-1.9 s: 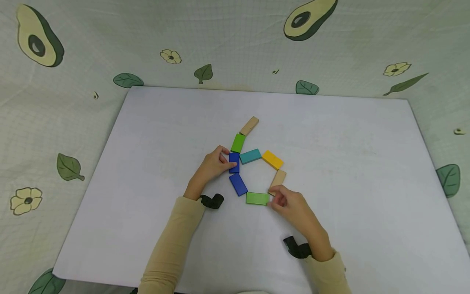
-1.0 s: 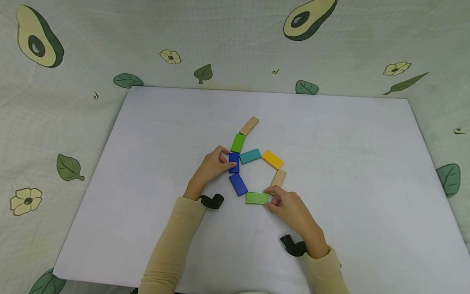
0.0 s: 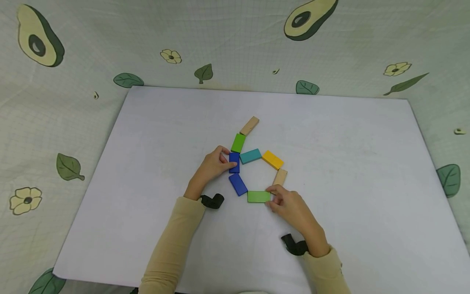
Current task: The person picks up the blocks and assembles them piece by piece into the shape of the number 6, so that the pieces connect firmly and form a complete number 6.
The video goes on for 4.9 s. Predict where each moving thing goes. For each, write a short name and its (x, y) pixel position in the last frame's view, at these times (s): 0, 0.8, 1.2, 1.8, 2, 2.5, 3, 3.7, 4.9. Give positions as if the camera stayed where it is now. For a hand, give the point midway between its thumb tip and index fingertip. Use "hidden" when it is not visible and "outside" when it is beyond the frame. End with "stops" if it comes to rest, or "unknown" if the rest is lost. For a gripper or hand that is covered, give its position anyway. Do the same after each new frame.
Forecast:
left hand: (233, 160) (232, 159) (230, 165) (234, 163) (234, 162) (233, 162) (232, 162) (230, 170) (229, 154)
right hand: (269, 201) (268, 200) (268, 200) (269, 200) (269, 200) (269, 200) (268, 200) (268, 200) (270, 170)

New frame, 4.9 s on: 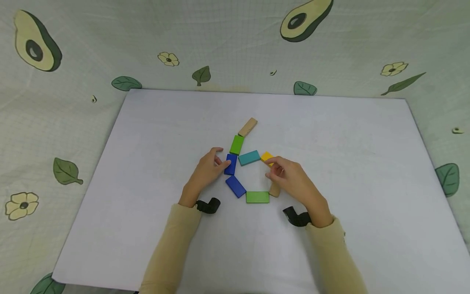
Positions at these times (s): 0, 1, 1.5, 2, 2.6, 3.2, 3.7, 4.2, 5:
left hand: (227, 156) (235, 143) stops
right hand: (268, 171) (252, 157) (251, 157) (250, 157) (251, 156) (271, 153) (273, 160) stops

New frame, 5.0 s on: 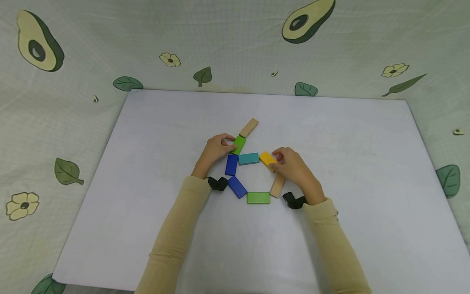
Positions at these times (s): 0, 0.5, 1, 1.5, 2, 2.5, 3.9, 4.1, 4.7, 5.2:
left hand: (236, 143) (236, 143) (236, 143) (236, 143) (236, 143) (236, 143) (230, 146) (229, 147) (245, 127) (249, 128)
right hand: (274, 161) (283, 169) (284, 181) (284, 187) (283, 187) (282, 186) (288, 188) (293, 188) (293, 190) (286, 188)

